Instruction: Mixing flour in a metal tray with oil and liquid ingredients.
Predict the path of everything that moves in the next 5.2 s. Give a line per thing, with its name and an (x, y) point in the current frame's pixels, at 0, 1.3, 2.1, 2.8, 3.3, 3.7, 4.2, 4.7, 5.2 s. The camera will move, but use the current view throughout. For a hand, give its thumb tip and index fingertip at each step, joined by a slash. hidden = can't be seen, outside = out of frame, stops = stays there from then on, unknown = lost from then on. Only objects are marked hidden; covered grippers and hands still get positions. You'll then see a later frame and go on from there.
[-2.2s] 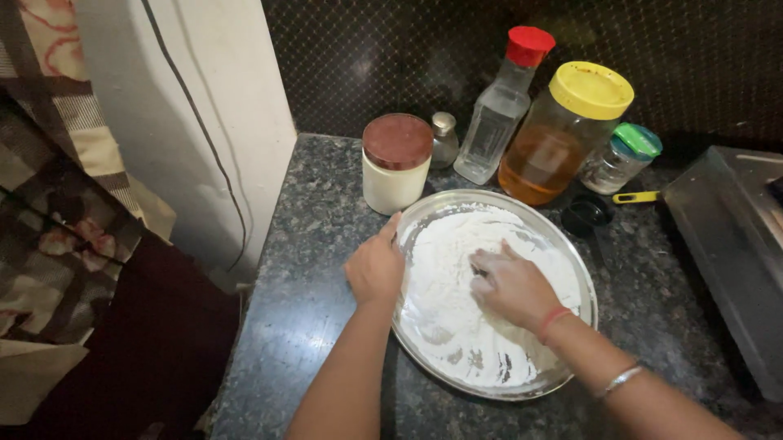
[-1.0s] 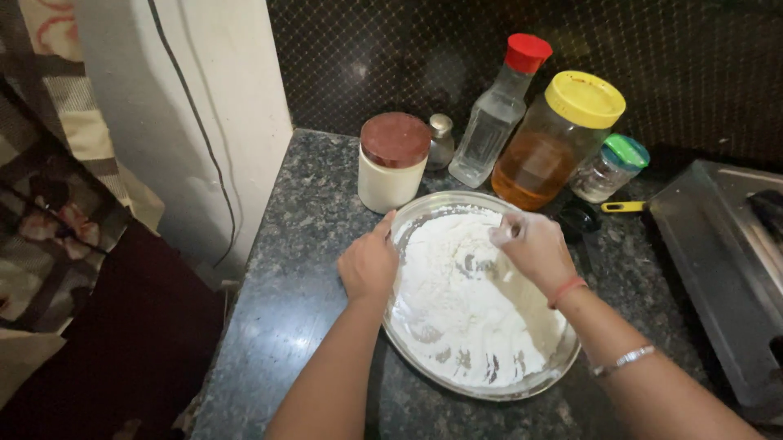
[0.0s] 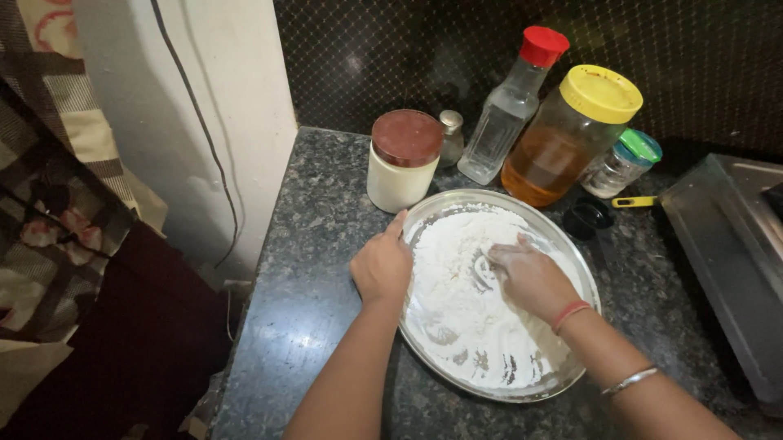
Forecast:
right hand: (505, 271)/(487, 256) (505, 284)/(471, 263) (507, 303)/(494, 297) (523, 296)/(497, 288) (506, 246)/(516, 234) (524, 252)/(522, 239) (509, 264)/(490, 255) (519, 271)/(505, 250) (553, 248)/(558, 242)

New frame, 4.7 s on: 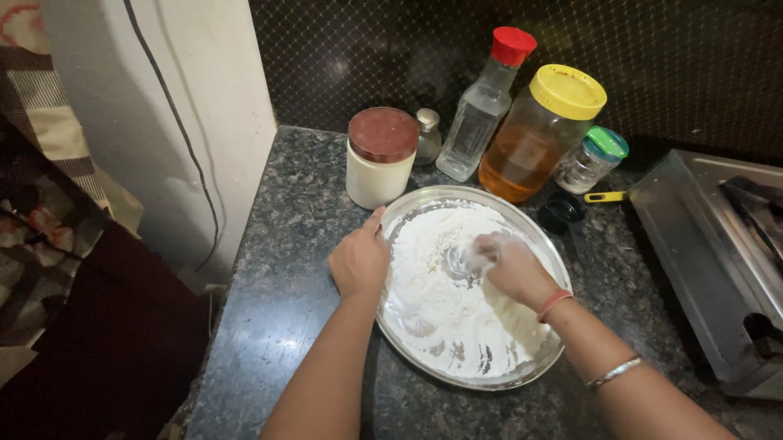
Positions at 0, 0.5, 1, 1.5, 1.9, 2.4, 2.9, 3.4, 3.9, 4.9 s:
black measuring cup: (560, 214) (560, 214) (560, 214) (560, 214) (560, 214) (560, 214) (572, 203) (535, 206) (503, 221) (500, 223)
right hand: (495, 263)/(482, 243) (527, 239)/(532, 234) (496, 253)/(523, 254) (555, 232)/(544, 213) (581, 225)/(582, 213) (579, 238)/(573, 236) (596, 232)/(587, 232) (566, 232)/(554, 237) (533, 246)/(523, 250) (531, 251)/(523, 248)

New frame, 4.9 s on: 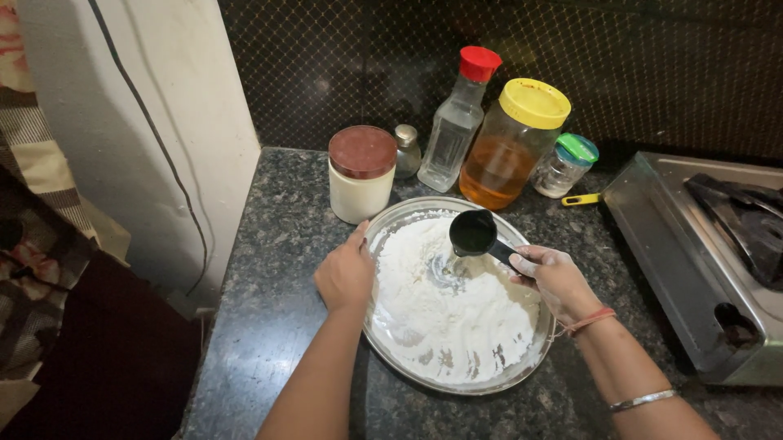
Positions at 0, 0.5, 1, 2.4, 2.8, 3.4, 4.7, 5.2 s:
black measuring cup: (475, 233) (475, 232) (477, 230) (491, 226) (546, 223) (557, 234) stops
right hand: (514, 258)/(506, 255) (514, 256)/(506, 254) (516, 255)/(508, 254) (534, 247)/(522, 248) (570, 249)/(560, 246) (565, 258)/(566, 253) (465, 271)/(457, 261) (448, 318)/(439, 263)

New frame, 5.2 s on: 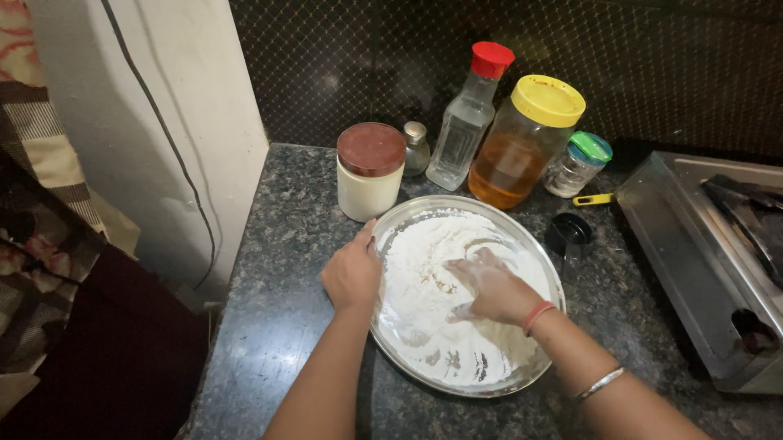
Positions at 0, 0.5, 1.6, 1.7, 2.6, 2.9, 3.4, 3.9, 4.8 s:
right hand: (455, 317)/(447, 262) (473, 267)/(455, 252) (480, 259)/(477, 242) (468, 274)/(481, 249) (475, 265)/(475, 250) (441, 289)/(438, 246) (481, 267)/(464, 250) (477, 267)/(480, 242) (478, 271)/(479, 262)

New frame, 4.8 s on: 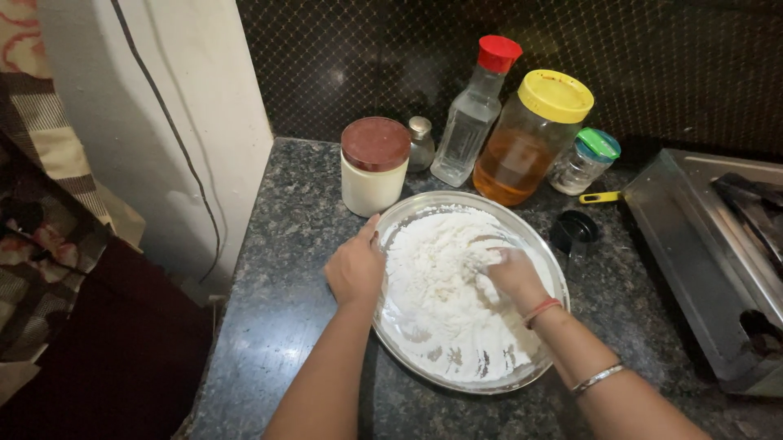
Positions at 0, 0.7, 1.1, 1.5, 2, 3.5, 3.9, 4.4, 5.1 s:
right hand: (484, 268)/(484, 258) (492, 254)/(494, 252) (437, 298)/(436, 244) (482, 264)/(473, 240) (474, 252)/(475, 244) (483, 258)/(493, 261) (496, 256)/(491, 245) (433, 275)/(452, 230) (479, 263)/(475, 254)

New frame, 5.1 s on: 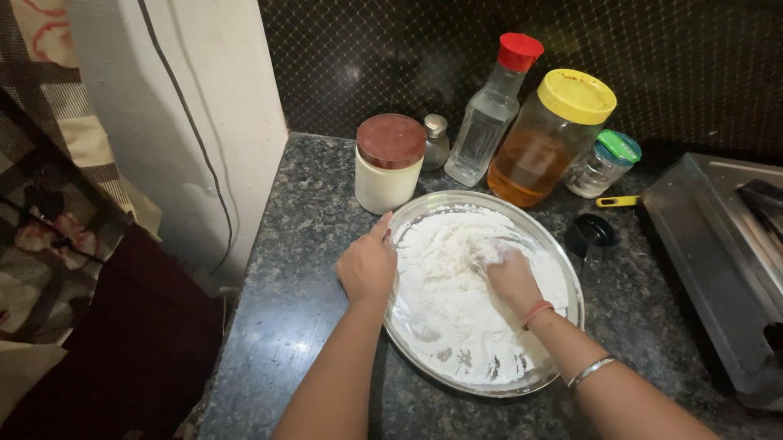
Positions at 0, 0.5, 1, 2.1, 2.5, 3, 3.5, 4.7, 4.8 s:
right hand: (491, 263)/(488, 254) (504, 255)/(495, 260) (501, 250)/(509, 253) (472, 279)/(464, 246) (482, 253)/(486, 253) (509, 251)/(508, 247) (466, 302)/(493, 241) (479, 250)/(477, 235) (491, 245)/(483, 232)

